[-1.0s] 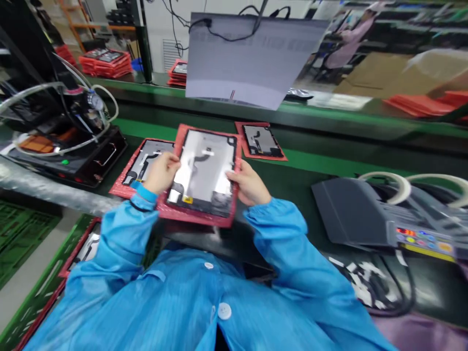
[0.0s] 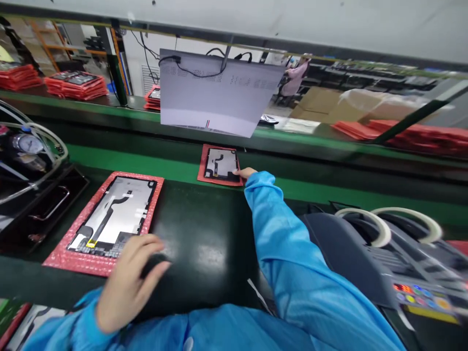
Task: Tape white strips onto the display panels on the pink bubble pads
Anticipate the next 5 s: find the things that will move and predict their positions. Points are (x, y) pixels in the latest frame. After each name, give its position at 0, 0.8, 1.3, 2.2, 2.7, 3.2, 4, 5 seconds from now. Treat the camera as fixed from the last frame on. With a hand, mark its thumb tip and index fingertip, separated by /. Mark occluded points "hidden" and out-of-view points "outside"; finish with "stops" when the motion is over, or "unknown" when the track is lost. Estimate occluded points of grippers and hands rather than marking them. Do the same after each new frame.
display panel on pink bubble pad: (222, 165) (228, 263) (227, 259) (221, 249) stops
white tape strip: hidden hidden (414, 329) (220, 227) (221, 227) hidden hidden hidden
white tape strip: hidden hidden hidden hidden hidden (399, 318) (448, 336) (281, 253)
white tape strip: hidden hidden hidden hidden hidden hidden (400, 312) (261, 267)
left hand: (160, 256)/(165, 243) (191, 270)/(192, 249) (215, 238)/(217, 239) (213, 238)/(221, 235) (212, 236)/(220, 230) (215, 234)/(227, 232) (238, 246)/(243, 246) (254, 260)/(246, 263)
right hand: (229, 163)/(235, 167) (294, 284)/(293, 291) (417, 329)/(418, 344) (226, 227)/(224, 231) (229, 229)/(232, 229) (419, 325)/(403, 333) (415, 319)/(448, 347) (271, 272)/(287, 263)

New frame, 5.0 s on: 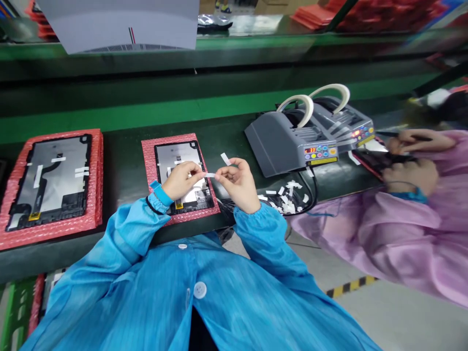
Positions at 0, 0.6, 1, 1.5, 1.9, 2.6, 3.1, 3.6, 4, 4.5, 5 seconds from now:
display panel on pink bubble pad: (181, 176) (181, 176) (181, 176) (181, 176) (181, 176) (181, 176) (181, 176) (182, 178) (179, 179) (166, 183) (65, 185)
white tape strip: (225, 159) (215, 160) (214, 159) (207, 168) (203, 170) (202, 170) (203, 169) (203, 169) hidden hidden hidden
left hand: (204, 174)/(199, 179) (198, 174)/(196, 179) (198, 175)/(196, 180) (197, 165)/(196, 167) (196, 168)/(195, 172) (196, 168)/(194, 174) (196, 170)/(193, 170) (160, 171)/(154, 168) (152, 175)/(147, 173) (132, 178)/(132, 175) (29, 185)/(29, 180)
right hand: (214, 175)/(229, 164) (207, 173)/(217, 163) (208, 175)/(214, 163) (210, 172)/(212, 170) (206, 170)/(208, 170) (207, 170)/(204, 173) (212, 171)/(206, 172) (211, 173)/(208, 172) (196, 169)/(197, 171) (177, 167)/(182, 157) (83, 175)/(86, 173)

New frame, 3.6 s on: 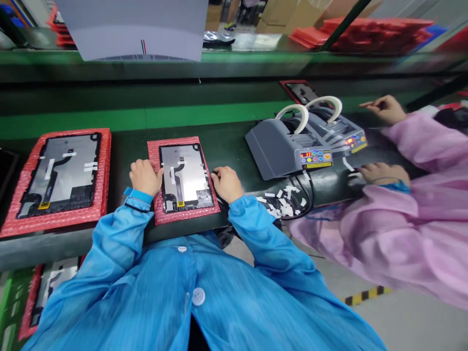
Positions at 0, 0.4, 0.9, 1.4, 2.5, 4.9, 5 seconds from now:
display panel on pink bubble pad: (184, 177) (182, 177) (170, 179) (73, 178) (78, 198) (75, 298) (75, 298)
left hand: (164, 169)/(158, 167) (156, 173)/(151, 172) (137, 174)/(138, 171) (40, 176)/(40, 172) (18, 286)/(49, 256) unknown
right hand: (212, 174)/(209, 173) (198, 168)/(200, 170) (182, 164)/(187, 156) (92, 169)/(95, 167) (50, 178)/(72, 175) (31, 329)/(30, 321) (57, 265)/(57, 260)

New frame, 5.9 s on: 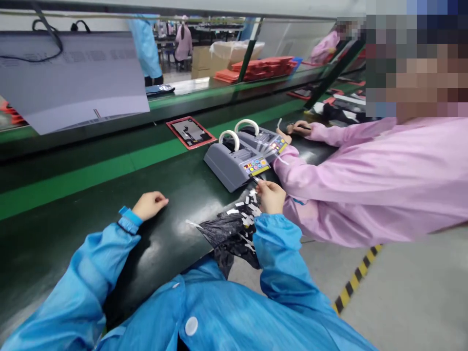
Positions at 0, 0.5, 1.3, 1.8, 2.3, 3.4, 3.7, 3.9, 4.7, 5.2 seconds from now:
display panel on pink bubble pad: (190, 133) (186, 133) (169, 146) (142, 224) stops
white tape strip: (257, 179) (261, 199) (242, 204) (168, 214) (150, 206) (140, 207) (140, 207) (140, 207) (140, 207) hidden
white tape strip: hidden hidden hidden hidden hidden hidden hidden (256, 181) (274, 175) (177, 193)
white tape strip: hidden hidden hidden hidden hidden hidden hidden hidden (255, 180) (173, 212)
left hand: (166, 200)/(165, 204) (186, 151)/(183, 152) (162, 158)/(158, 155) (138, 258)/(135, 252) (139, 231)/(146, 218) (140, 231)/(144, 210) (136, 227)/(142, 208) (133, 223)/(139, 207) (141, 203)/(140, 198) (173, 209)/(169, 214)
right hand: (257, 178)/(257, 185) (262, 204)/(264, 209) (245, 207)/(247, 211) (169, 215)/(176, 216) (153, 204)/(155, 208) (170, 198)/(175, 198) unknown

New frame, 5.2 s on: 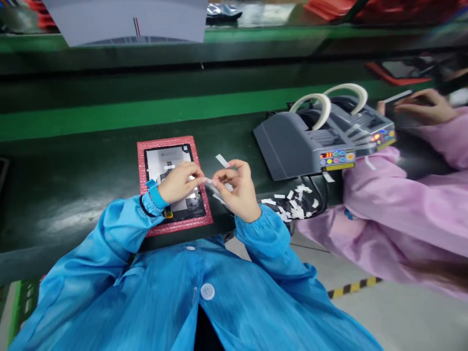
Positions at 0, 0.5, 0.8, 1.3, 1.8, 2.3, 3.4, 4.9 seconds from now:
white tape strip: (222, 161) (210, 158) (207, 161) (204, 163) (205, 162) (196, 175) (195, 174) hidden
white tape strip: (208, 181) (197, 176) (197, 179) (195, 180) (195, 180) (194, 181) (194, 181) hidden
left hand: (210, 178)/(202, 181) (194, 176)/(189, 180) (192, 177)/(188, 182) (190, 180)/(187, 185) (188, 178)/(184, 180) (189, 172)/(186, 177) (188, 175)/(185, 176) unknown
right hand: (211, 181)/(225, 168) (200, 175)/(216, 165) (199, 176)/(211, 167) (200, 179)/(207, 168) (202, 180)/(208, 168) (199, 177)/(201, 176) (201, 175)/(201, 176) (176, 194)/(170, 191)

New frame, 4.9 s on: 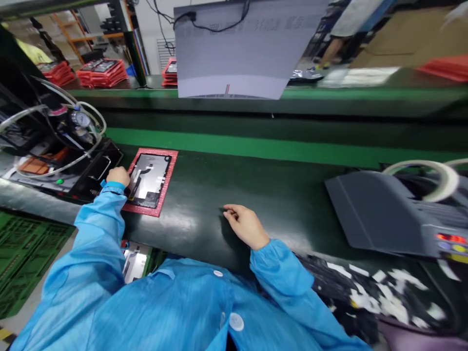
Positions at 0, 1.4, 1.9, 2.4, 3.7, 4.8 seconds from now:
white tape strip: hidden (459, 263) (412, 244) (292, 195) stops
right hand: (227, 215)/(221, 210) outside/(451, 274) (428, 253)/(406, 253) (291, 195)/(291, 202) (293, 195)/(292, 203) (295, 197)/(290, 203)

